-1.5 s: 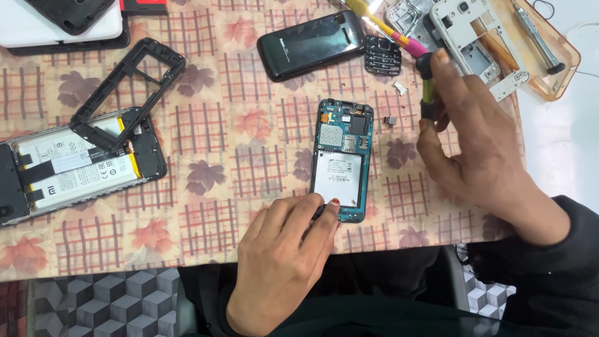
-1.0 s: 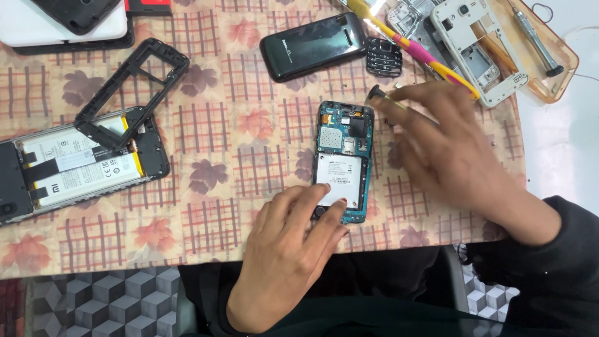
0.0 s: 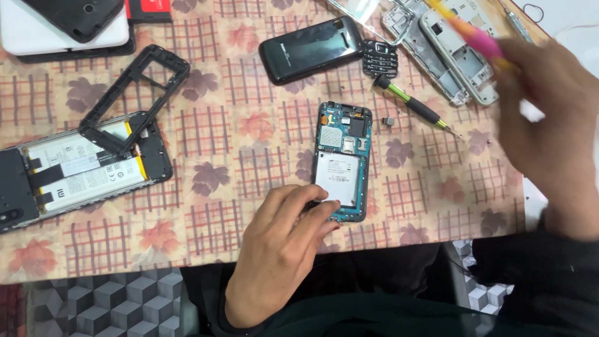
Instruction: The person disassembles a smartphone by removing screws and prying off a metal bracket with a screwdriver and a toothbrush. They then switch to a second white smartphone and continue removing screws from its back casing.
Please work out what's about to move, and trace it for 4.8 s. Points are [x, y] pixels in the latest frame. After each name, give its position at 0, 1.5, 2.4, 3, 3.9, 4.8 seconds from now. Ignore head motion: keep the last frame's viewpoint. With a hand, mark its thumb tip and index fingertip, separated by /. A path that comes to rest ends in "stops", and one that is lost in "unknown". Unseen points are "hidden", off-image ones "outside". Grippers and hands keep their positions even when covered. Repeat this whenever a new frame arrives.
yellow and pink toothbrush: [482, 43] [491, 225] [550, 219] [490, 253] [471, 206] [465, 187]
teal L-shaped circuit board: [358, 210] [403, 217] [405, 238] [422, 242] [404, 218] [404, 219]
left hand: [331, 230]/[331, 206] [390, 235]/[389, 221] [395, 253]/[396, 246] [405, 255]/[408, 237] [412, 259]/[393, 232] [402, 254]/[396, 230]
right hand: [500, 89]/[494, 69] [505, 259]/[493, 223] [552, 245]/[552, 211] [504, 280]/[492, 248] [503, 213]/[474, 203] [516, 183]/[476, 177]

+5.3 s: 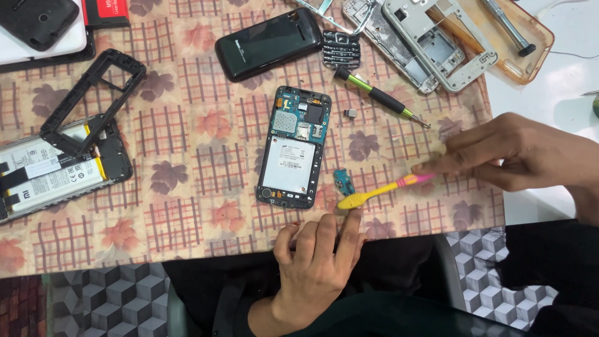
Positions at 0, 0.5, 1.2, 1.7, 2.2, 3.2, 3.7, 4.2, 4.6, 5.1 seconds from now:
yellow and pink toothbrush: [416, 179] [560, 163] [506, 179] [419, 198] [421, 194] [442, 193] [416, 194] [414, 195] [417, 187] [420, 169]
teal L-shaped circuit board: [350, 190] [367, 208] [380, 160] [350, 168] [349, 167] [344, 191] [344, 181] [343, 182] stops
left hand: [361, 230]/[353, 210] [371, 239]/[361, 217] [350, 181]/[371, 152] [364, 232]/[349, 211] [360, 225]/[346, 208] [399, 242]/[376, 204] [383, 246]/[352, 211] [380, 244]/[352, 211] [379, 243]/[354, 212] [376, 240]/[354, 210]
right hand: [482, 168]/[431, 172] [573, 188]/[544, 188] [524, 199]/[495, 171] [473, 217]/[441, 193] [471, 205]/[432, 193] [480, 218]/[456, 189] [467, 222]/[429, 192] [463, 224]/[431, 201] [465, 210]/[445, 203] [469, 205]/[450, 180]

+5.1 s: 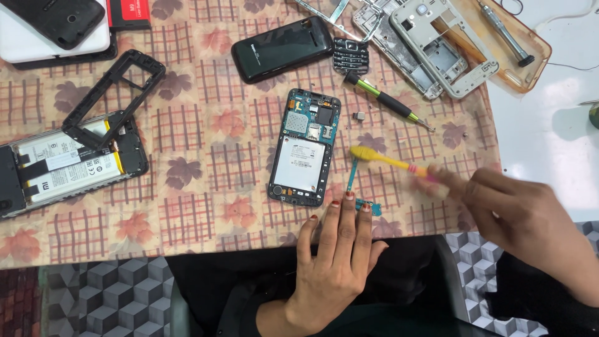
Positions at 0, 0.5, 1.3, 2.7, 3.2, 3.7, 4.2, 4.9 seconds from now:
yellow and pink toothbrush: [425, 172] [431, 174] [406, 161] stops
teal L-shaped circuit board: [350, 187] [350, 187] [321, 204] [322, 192] [315, 197] [316, 198] [316, 198] [321, 205]
left hand: [383, 240]/[361, 211] [382, 239]/[361, 210] [308, 201]/[284, 168] [293, 206]/[289, 186] [297, 210]/[293, 183] [306, 210]/[297, 186] [304, 211]/[297, 185] [307, 217]/[296, 191]
right hand: [473, 209]/[454, 184] [469, 203]/[470, 204] [363, 209]/[344, 161] [339, 172]/[327, 165] [333, 205]/[326, 191] [334, 208]/[324, 194] [337, 208]/[328, 194] [337, 215]/[327, 203]

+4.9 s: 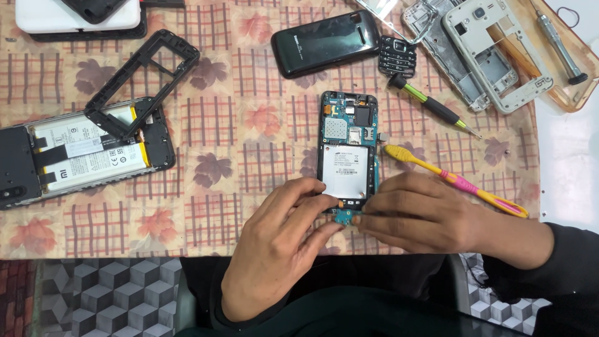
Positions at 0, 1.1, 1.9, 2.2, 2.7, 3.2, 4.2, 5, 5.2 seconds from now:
yellow and pink toothbrush: [459, 182] [459, 182] [459, 182] [459, 182] [459, 182] [459, 182] [459, 182] [420, 122] [424, 124]
opened smartphone with teal motherboard: [347, 152] [347, 153] [348, 152] [348, 152] [348, 153] [349, 153] [326, 160] [317, 164] [317, 165]
teal L-shaped circuit board: [353, 216] [351, 205] [368, 176] [369, 172] [347, 207] [358, 201] [304, 196] stops
left hand: [337, 228]/[328, 199] [337, 220]/[334, 194] [335, 216]/[329, 198] [334, 215]/[328, 197] [336, 218]/[331, 194] [335, 215]/[333, 193] [292, 224]/[291, 192] [308, 227]/[308, 187] [301, 221]/[306, 178]
right hand: [368, 227]/[361, 215] [368, 224]/[363, 208] [353, 228]/[346, 200] [357, 229]/[346, 200] [356, 218]/[350, 195] [363, 213]/[350, 204] [413, 168]/[396, 144] [400, 137]/[379, 110] [366, 122]/[337, 105]

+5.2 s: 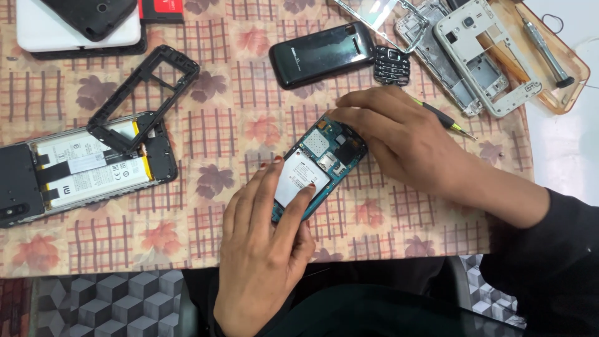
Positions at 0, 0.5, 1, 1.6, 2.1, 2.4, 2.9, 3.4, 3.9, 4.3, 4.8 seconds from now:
yellow and pink toothbrush: [421, 132] [432, 139] [445, 147] [445, 147] [445, 147] [445, 147] [449, 129] [455, 122] [464, 92] [486, 83] [478, 84]
opened smartphone with teal motherboard: [317, 172] [317, 169] [318, 171] [316, 172] [315, 173] [315, 174] [316, 175] [329, 170] stops
left hand: [303, 228]/[306, 186] [305, 227]/[308, 185] [309, 228]/[311, 187] [308, 225]/[313, 188] [316, 228]/[294, 174] [314, 233]/[291, 180] [318, 230]/[290, 187] [357, 221]/[313, 190] [364, 226]/[314, 191] [356, 231]/[304, 194] [326, 214]/[306, 192]
right hand: [364, 130]/[335, 114] [357, 134]/[324, 122] [351, 139]/[326, 126] [345, 140]/[336, 124] [366, 124]/[333, 120] [370, 118]/[341, 107] [409, 122]/[405, 92] [430, 104]/[443, 73] [439, 73]/[452, 54] [486, 58]/[459, 42] [460, 71]/[438, 47]

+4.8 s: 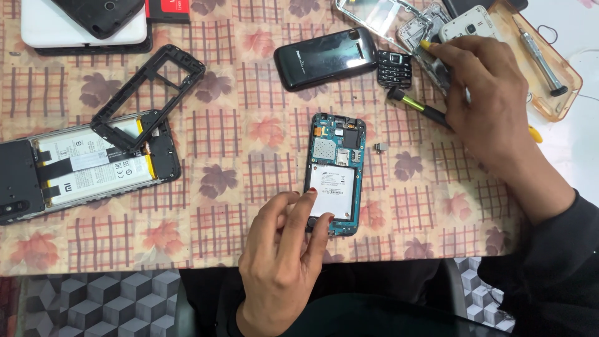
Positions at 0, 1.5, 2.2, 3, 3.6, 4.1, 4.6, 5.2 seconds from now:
opened smartphone with teal motherboard: [334, 174] [348, 177] [349, 177] [354, 187] [353, 182] [354, 179] [359, 178] [339, 238]
white phone back casing frame: [475, 30] [475, 30] [535, 29] [361, 169] [354, 178] [355, 178] [359, 176] [333, 235]
left hand: [327, 216]/[308, 194] [354, 250]/[343, 220] [356, 247]/[344, 219] [362, 250]/[344, 220] [364, 256]/[347, 218] [368, 246]/[345, 217] [366, 249]/[345, 215] [314, 232]/[314, 217]
right hand: [459, 77]/[438, 54] [406, 124]/[401, 98] [565, 26]/[568, 11] [399, 170]/[384, 137] [388, 180]/[370, 146] [353, 147]/[334, 94] [360, 144]/[334, 95] [357, 203]/[340, 188]

